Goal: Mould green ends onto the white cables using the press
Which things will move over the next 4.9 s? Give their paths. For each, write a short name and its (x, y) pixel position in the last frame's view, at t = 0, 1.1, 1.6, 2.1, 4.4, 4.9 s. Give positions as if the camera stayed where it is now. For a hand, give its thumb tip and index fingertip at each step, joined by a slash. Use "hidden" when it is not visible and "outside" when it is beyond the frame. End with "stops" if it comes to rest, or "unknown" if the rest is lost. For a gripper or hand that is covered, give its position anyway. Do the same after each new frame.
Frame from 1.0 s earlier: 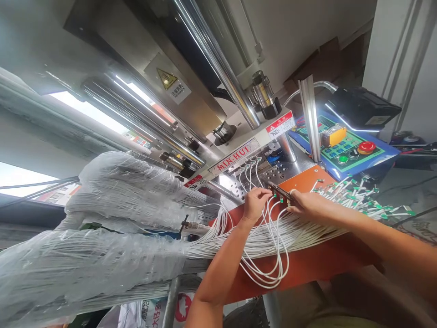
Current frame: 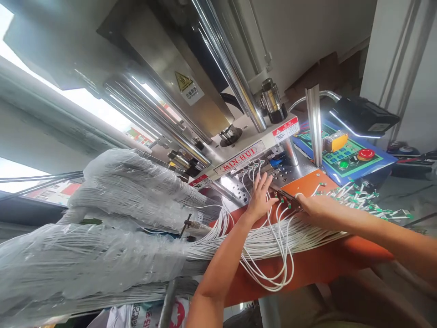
dark metal jig bar: hidden hidden hidden (258, 167) (265, 158) (268, 162)
bunch of white cables with green ends: (281, 246) (277, 250) (272, 247) stops
bunch of white cables with green ends: (250, 179) (250, 179) (259, 194) (261, 198) (263, 197) (240, 212)
left hand: (277, 198)/(275, 179) (283, 203)/(282, 183) (250, 182)/(251, 184) (255, 174)/(257, 177) (261, 170)/(263, 172) (222, 189)/(223, 193)
right hand: (299, 211)/(300, 206) (309, 206)/(308, 192) unknown

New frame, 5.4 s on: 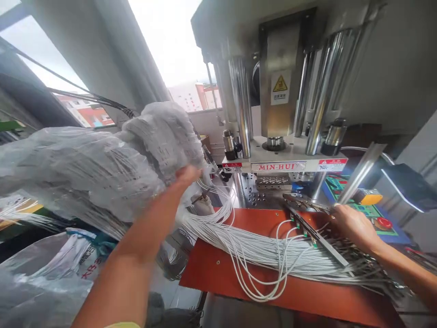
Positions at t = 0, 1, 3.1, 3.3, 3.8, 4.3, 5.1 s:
dark metal jig bar: (306, 226) (304, 224) (274, 181) (272, 180) (271, 181) (269, 180) (274, 180)
dark metal jig bar: (309, 204) (291, 192) stops
bunch of white cables with green ends: (283, 260) (289, 257) (274, 211) stops
left hand: (204, 169)/(197, 176) (295, 224)/(303, 214) (260, 177)/(263, 175) (259, 183)/(267, 178) (255, 186)/(266, 181) (259, 188)/(262, 184) (265, 189)/(270, 183)
right hand: (335, 216)/(336, 218) (319, 246)/(310, 225) unknown

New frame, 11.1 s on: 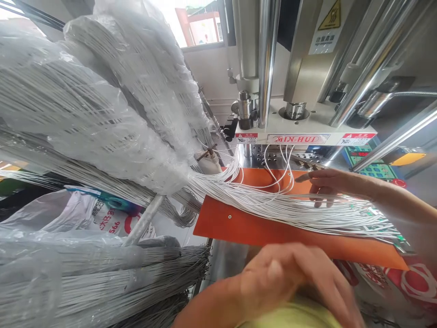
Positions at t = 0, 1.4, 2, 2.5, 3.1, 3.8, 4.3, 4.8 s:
dark metal jig bar: (313, 167) (313, 167) (323, 161) (312, 170) (301, 180) (300, 178) stops
bunch of white cables with green ends: hidden (328, 205) (309, 201) (296, 204) (298, 205) stops
left hand: (298, 240)/(320, 264) (343, 204)/(339, 213) (332, 184)/(321, 186) (316, 182)/(313, 183) (315, 181)/(312, 183) (319, 183)/(312, 184) (322, 184)/(311, 188) (322, 187)/(315, 191)
right hand: (310, 180)/(298, 179) (376, 170)/(344, 161) (343, 172)/(334, 160) unknown

